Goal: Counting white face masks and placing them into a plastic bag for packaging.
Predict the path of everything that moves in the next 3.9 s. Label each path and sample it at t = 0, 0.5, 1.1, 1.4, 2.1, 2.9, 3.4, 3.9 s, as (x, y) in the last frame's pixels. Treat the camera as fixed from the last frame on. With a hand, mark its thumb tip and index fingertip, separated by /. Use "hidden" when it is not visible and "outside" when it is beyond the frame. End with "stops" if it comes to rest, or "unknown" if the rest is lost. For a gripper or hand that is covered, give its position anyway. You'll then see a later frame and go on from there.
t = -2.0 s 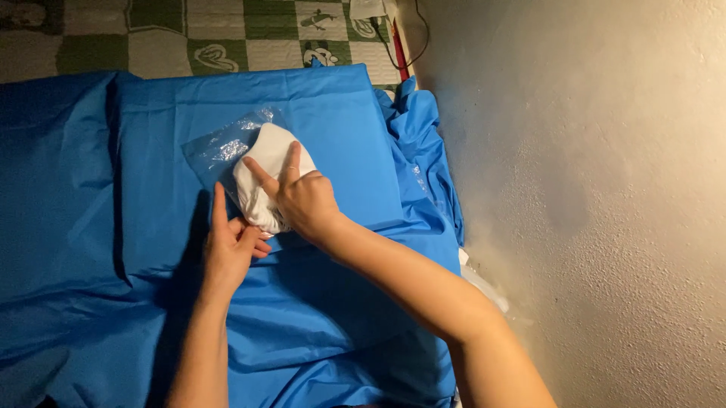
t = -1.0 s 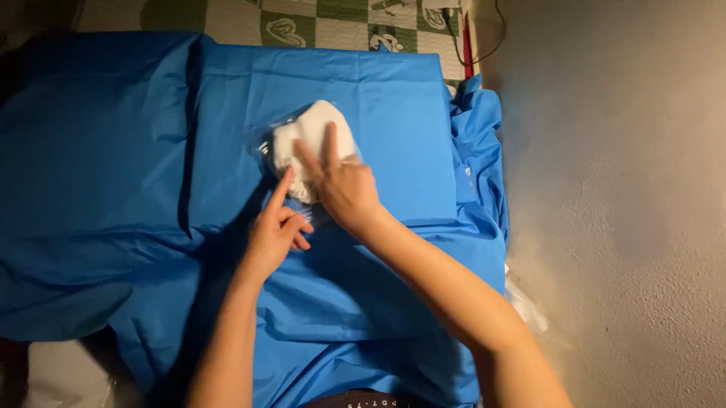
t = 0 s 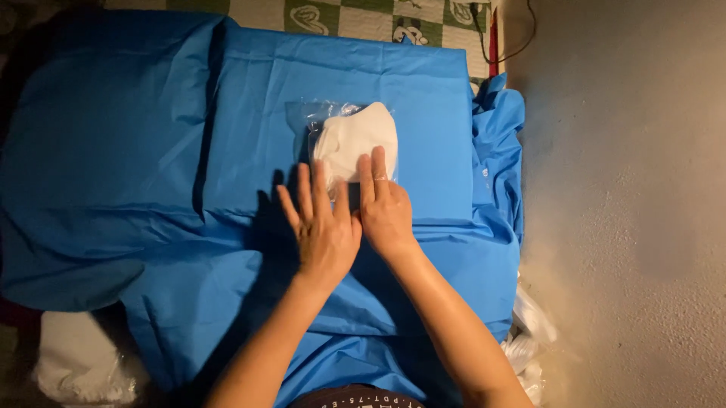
left hand: (347, 211)/(341, 182) (344, 158)/(357, 135) (360, 188)/(360, 137) (354, 179)/(342, 130) (328, 177)/(336, 157) (322, 175)/(323, 177) (330, 213)/(323, 184) (323, 175)/(317, 175)
right hand: (370, 192)/(366, 157) (377, 183)/(367, 157) (369, 193)/(365, 170) (354, 195)/(365, 162) (379, 217)/(372, 201) (380, 216)/(376, 208) (388, 201)/(385, 202) (383, 177)/(388, 180)

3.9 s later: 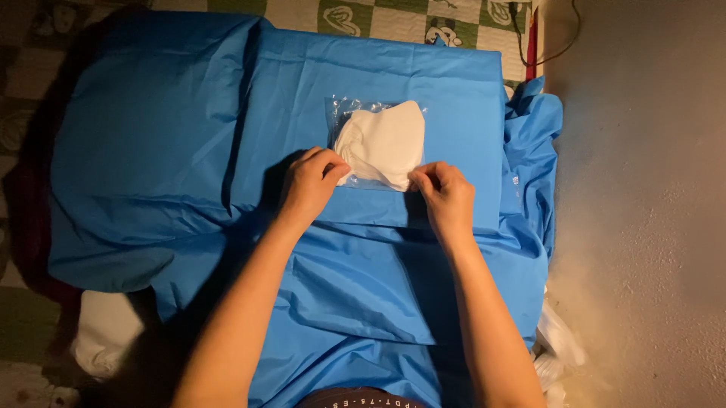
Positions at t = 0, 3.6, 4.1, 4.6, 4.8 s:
right hand: (410, 172)/(414, 176) outside unknown

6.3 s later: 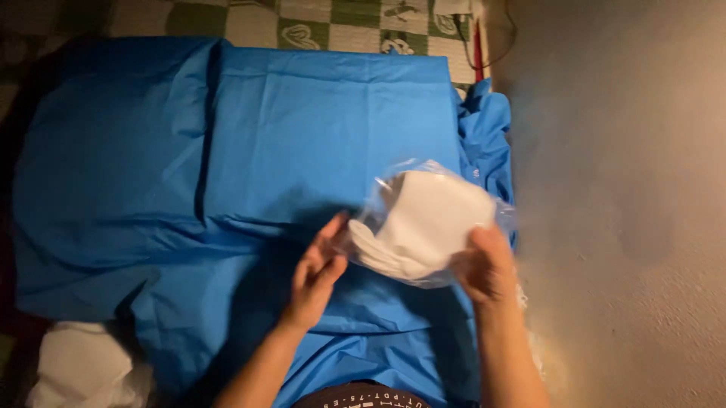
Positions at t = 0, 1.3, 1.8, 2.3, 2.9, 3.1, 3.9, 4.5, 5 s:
clear plastic bag: (424, 223) (369, 188) (321, 109) (182, 180) stops
stack of white face masks: (424, 224) (372, 193) (372, 198) (409, 163) (419, 140) (419, 138) (421, 129) stops
single white face mask: hidden hidden hidden hidden hidden (422, 114) (336, 153) (334, 157) (341, 153)
left hand: (343, 258)/(336, 221) (331, 169)/(330, 158) (251, 81)/(254, 73) (165, 131)/(122, 105) (318, 163)/(316, 145) (317, 160)/(318, 147) (307, 178)/(303, 154) (296, 186)/(302, 167) (299, 181)/(298, 163)
right hand: (473, 231)/(470, 209) (401, 201)/(396, 164) (396, 192)/(409, 144) (431, 168)/(458, 121) (445, 133)/(463, 119) (447, 132)/(461, 122) (379, 177)/(382, 152) (382, 183)/(370, 179) (433, 147)/(469, 126)

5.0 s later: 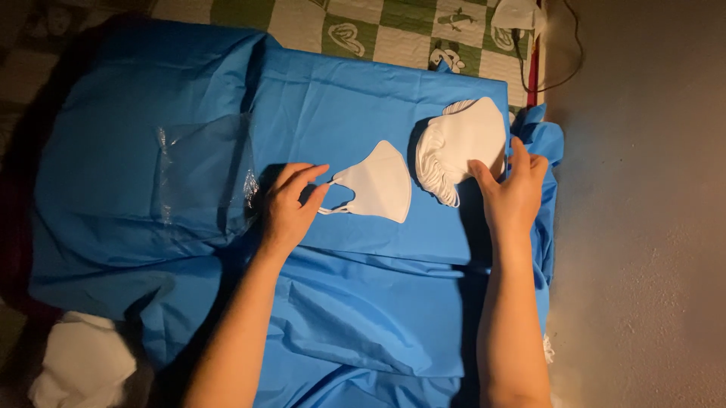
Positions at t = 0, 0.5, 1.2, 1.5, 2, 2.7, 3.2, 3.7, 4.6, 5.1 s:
single white face mask: hidden (476, 135) (474, 135) (471, 135) (429, 164) (380, 182) (385, 189) stops
single white face mask: hidden hidden hidden hidden hidden hidden hidden (472, 134) (468, 132) (418, 171)
left hand: (325, 185)/(326, 167) (321, 185)/(323, 168) (321, 185)/(324, 168) (320, 185)/(322, 167) (337, 198)/(325, 156) (326, 189)/(327, 172) (332, 189)/(325, 171) (328, 184)/(323, 169) (327, 183)/(322, 167) (328, 193)/(324, 153)
right hand: (472, 163)/(515, 144) (480, 160)/(512, 137) (482, 166)/(506, 127) (482, 163)/(503, 128) (460, 179)/(462, 176) (410, 211)/(401, 183) (460, 182)/(459, 175) (476, 156)/(508, 136) (482, 157)/(497, 135) (456, 185)/(464, 180)

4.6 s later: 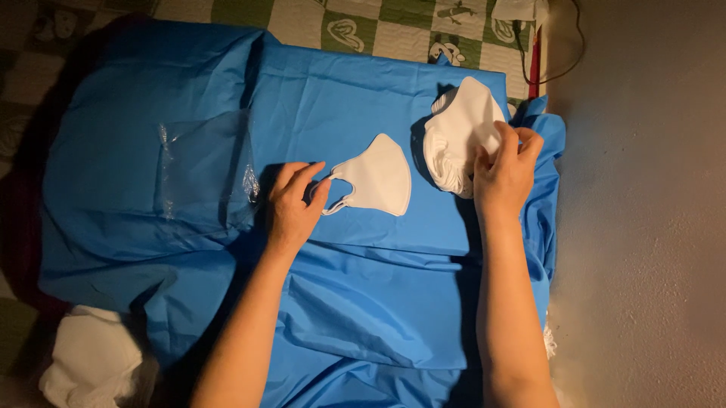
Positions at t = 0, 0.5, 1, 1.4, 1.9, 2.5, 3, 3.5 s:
single white face mask: (470, 125) (418, 165) (377, 170) stops
right hand: (485, 149)/(500, 127) (457, 179)/(465, 173) (410, 189)/(415, 161) (411, 192)/(403, 173) (465, 177)/(461, 166) (485, 145)/(511, 117) (490, 145)/(511, 112) (492, 145)/(504, 116)

